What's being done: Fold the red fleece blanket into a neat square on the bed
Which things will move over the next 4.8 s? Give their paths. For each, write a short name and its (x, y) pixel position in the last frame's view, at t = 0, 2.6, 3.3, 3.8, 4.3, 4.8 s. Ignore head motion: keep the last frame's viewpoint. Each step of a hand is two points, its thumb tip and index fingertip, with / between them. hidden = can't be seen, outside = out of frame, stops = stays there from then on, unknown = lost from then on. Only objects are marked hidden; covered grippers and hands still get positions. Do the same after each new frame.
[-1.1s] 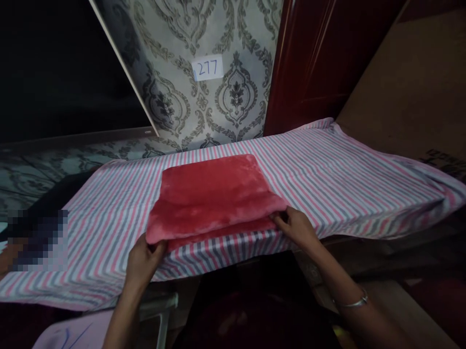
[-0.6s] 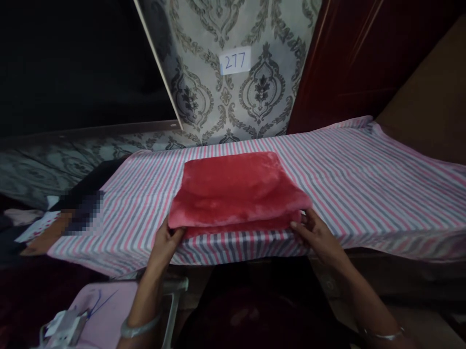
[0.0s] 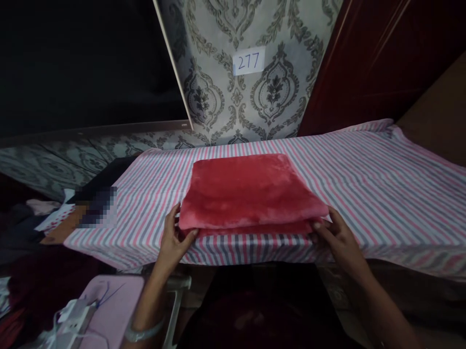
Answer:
red fleece blanket: (249, 193) (239, 195) stops
left hand: (196, 228)/(179, 204) (206, 149)/(202, 148) (198, 162)/(198, 164) (195, 170)/(188, 166) (192, 185)/(189, 177) (237, 158)/(234, 153)
right hand: (312, 221)/(313, 207) (266, 147)/(268, 146) (277, 158)/(274, 154) (285, 169)/(289, 159) (288, 183)/(286, 171) (249, 156)/(249, 152)

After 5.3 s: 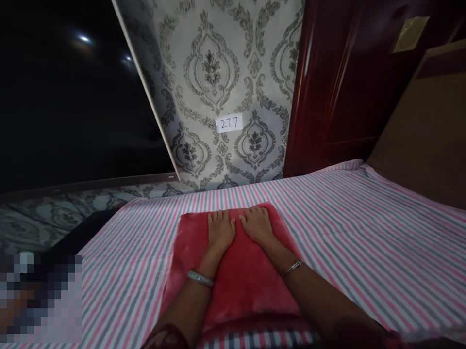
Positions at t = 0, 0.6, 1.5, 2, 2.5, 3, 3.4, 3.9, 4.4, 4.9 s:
red fleece blanket: (234, 260) (234, 260) (234, 260) (234, 260) (234, 260) (234, 260) (234, 260) (232, 260) (233, 267) (246, 263)
left hand: (232, 218)/(228, 211) (230, 218)/(225, 210) (215, 226)/(208, 216) (235, 281)/(233, 254) (232, 285)/(231, 258) (234, 326)/(245, 297) (224, 323)/(238, 294) (169, 320)/(185, 288) (132, 287)/(133, 263) (182, 204)/(180, 203)
right hand: (241, 215)/(244, 213) (243, 214)/(244, 210) (242, 224)/(242, 213) (253, 276)/(248, 252) (260, 281)/(252, 258) (275, 319)/(260, 289) (282, 316)/(262, 288) (322, 309)/(296, 273) (354, 254)/(342, 238) (297, 185)/(297, 189)

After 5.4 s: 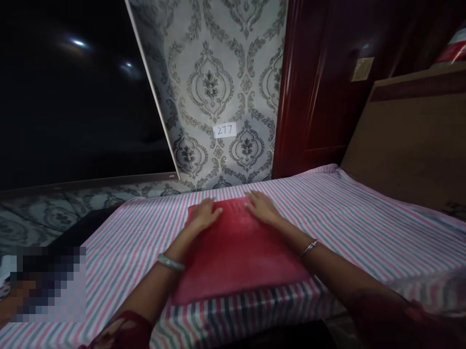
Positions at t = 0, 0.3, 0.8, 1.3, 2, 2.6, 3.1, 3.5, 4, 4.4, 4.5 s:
left hand: (218, 208)/(214, 199) (234, 223)/(227, 210) (233, 223)/(228, 212) (230, 226)/(226, 213) (232, 263)/(230, 243) (229, 262)/(226, 242) (217, 273)/(214, 251) (218, 274)/(215, 254) (211, 250)/(211, 236) (214, 210)/(210, 206) (214, 210)/(210, 206)
right hand: (247, 202)/(247, 193) (239, 220)/(240, 208) (239, 220)/(240, 209) (244, 222)/(243, 208) (257, 257)/(254, 240) (259, 255)/(255, 238) (230, 273)/(227, 251) (230, 271)/(227, 253) (243, 245)/(234, 230) (248, 207)/(249, 201) (248, 207)/(249, 201)

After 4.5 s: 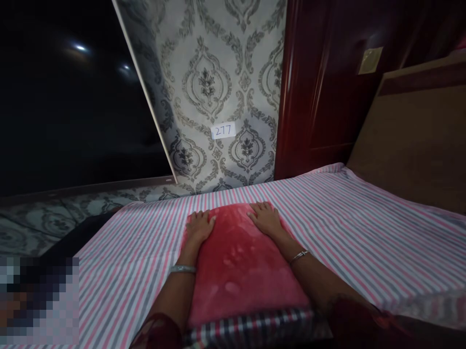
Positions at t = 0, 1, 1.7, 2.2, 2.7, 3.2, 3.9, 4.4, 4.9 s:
red fleece blanket: (239, 256) (239, 255) (238, 258) (233, 247) (238, 227) (243, 257) (239, 261) (234, 251) (239, 252)
left hand: (213, 216)/(209, 211) (200, 214)/(196, 216) (198, 211)/(194, 215) (187, 194)/(184, 192) (183, 228)/(179, 209) (183, 307)/(185, 290) (177, 291)/(186, 284) (190, 282)/(195, 271) (184, 282)/(189, 275)
right hand: (249, 212)/(250, 205) (266, 205)/(270, 204) (267, 204)/(270, 203) (273, 184)/(269, 175) (292, 206)/(287, 193) (324, 269)/(311, 258) (225, 285)/(213, 279) (315, 264)/(310, 257) (319, 263)/(318, 264)

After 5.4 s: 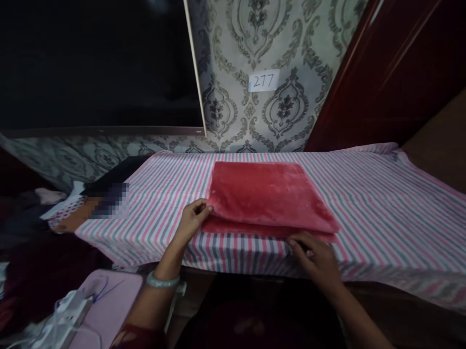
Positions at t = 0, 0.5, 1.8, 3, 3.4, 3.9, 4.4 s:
red fleece blanket: (267, 198) (267, 199) (253, 195) (258, 196) stops
left hand: (215, 206)/(211, 210) (203, 218)/(202, 223) (213, 225)/(214, 221) (203, 223)/(206, 223) (213, 213)/(210, 209) (215, 210)/(214, 212) (211, 205)/(209, 207)
right hand: (291, 241)/(287, 243) (256, 222)/(251, 206) (341, 238)/(337, 234) (332, 231)/(333, 236) (332, 229)/(332, 221) (329, 223)/(330, 231) (330, 222)/(329, 229)

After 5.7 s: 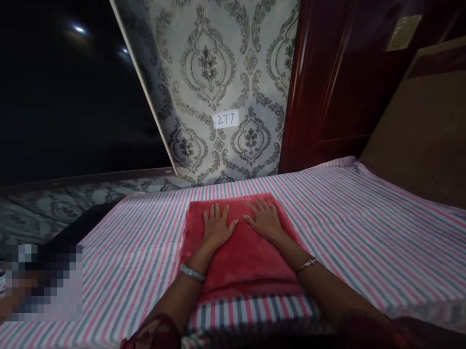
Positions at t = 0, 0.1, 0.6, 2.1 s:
left hand: (236, 220)/(226, 206) (236, 220)/(226, 206) (227, 249)/(220, 227) (185, 255)/(176, 238)
right hand: (244, 215)/(248, 203) (244, 216)/(248, 203) (262, 240)/(261, 222) (322, 276)/(322, 262)

